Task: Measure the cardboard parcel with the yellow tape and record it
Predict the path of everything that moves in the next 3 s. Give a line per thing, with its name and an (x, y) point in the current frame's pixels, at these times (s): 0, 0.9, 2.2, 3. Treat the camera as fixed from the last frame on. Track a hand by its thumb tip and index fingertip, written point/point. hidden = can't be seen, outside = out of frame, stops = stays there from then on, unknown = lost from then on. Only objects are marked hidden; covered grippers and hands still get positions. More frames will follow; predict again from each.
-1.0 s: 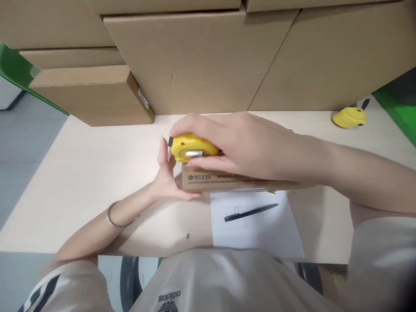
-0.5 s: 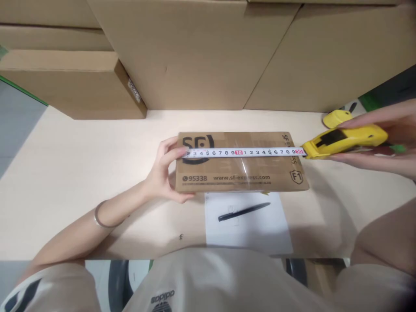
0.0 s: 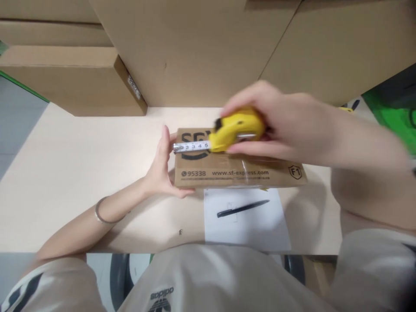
small cardboard parcel with yellow tape: (234, 164) (227, 169) (225, 166) (225, 166)
yellow tape measure with metal clip: (238, 130) (219, 155) (221, 151) (221, 151)
black pen: (243, 208) (243, 208) (283, 231) (283, 230)
right hand: (243, 151)/(228, 118) (213, 150)/(205, 138) (240, 215)/(244, 218) (240, 215)/(247, 223)

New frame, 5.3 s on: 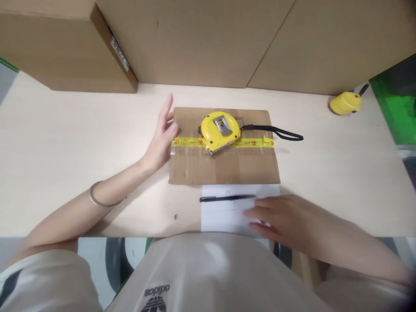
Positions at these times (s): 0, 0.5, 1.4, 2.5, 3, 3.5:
yellow tape measure with metal clip: (220, 132) (214, 134) (304, 134) (259, 154) (239, 87) (290, 183)
left hand: (176, 125)/(182, 106) (149, 114)/(190, 119) (176, 137)/(188, 124) (230, 213)/(235, 181) (231, 217)/(249, 181) (190, 141)/(187, 116)
right hand: (252, 220)/(260, 229) (202, 154)/(204, 115) (293, 147)/(301, 130) (259, 166)/(244, 167) (239, 96)/(229, 92) (265, 164)/(267, 159)

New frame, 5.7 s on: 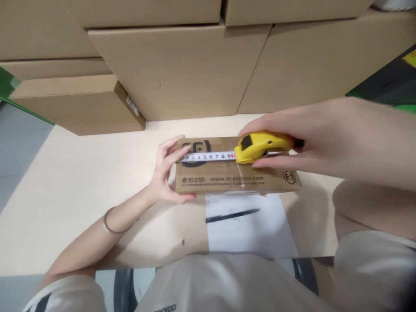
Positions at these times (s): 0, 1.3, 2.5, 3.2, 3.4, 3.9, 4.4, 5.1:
small cardboard parcel with yellow tape: (235, 167) (221, 171) stops
black pen: (233, 215) (233, 217) (283, 229) (281, 238) (279, 233) (276, 229) (283, 234) (275, 228)
left hand: (194, 203)/(184, 148) (182, 148)/(194, 147) (181, 148)/(196, 145) (179, 147)/(195, 146) (179, 147)/(195, 147) (179, 147)/(194, 148) (179, 147)/(190, 150) (179, 147)/(188, 149)

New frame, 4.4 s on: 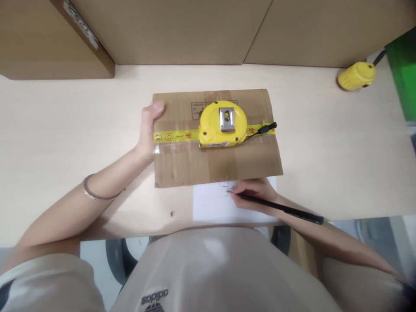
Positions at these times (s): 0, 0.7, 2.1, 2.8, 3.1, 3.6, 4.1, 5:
black pen: (276, 206) (267, 201) (277, 208) (272, 205) (275, 208) (271, 205) stops

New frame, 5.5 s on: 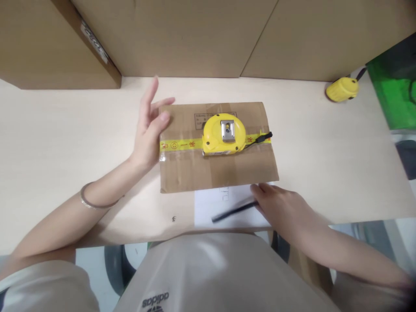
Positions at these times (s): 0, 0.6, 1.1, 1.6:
yellow tape measure with metal clip: (224, 134) (223, 136) (173, 140) (321, 125)
black pen: (238, 210) (226, 193) stops
left hand: (169, 114)/(162, 84) (166, 140)/(173, 115) (133, 117)/(179, 121) (164, 145)/(175, 118)
right hand: (272, 201)/(258, 201) (227, 150)/(224, 110) (177, 150)/(146, 124) (294, 140)/(294, 115)

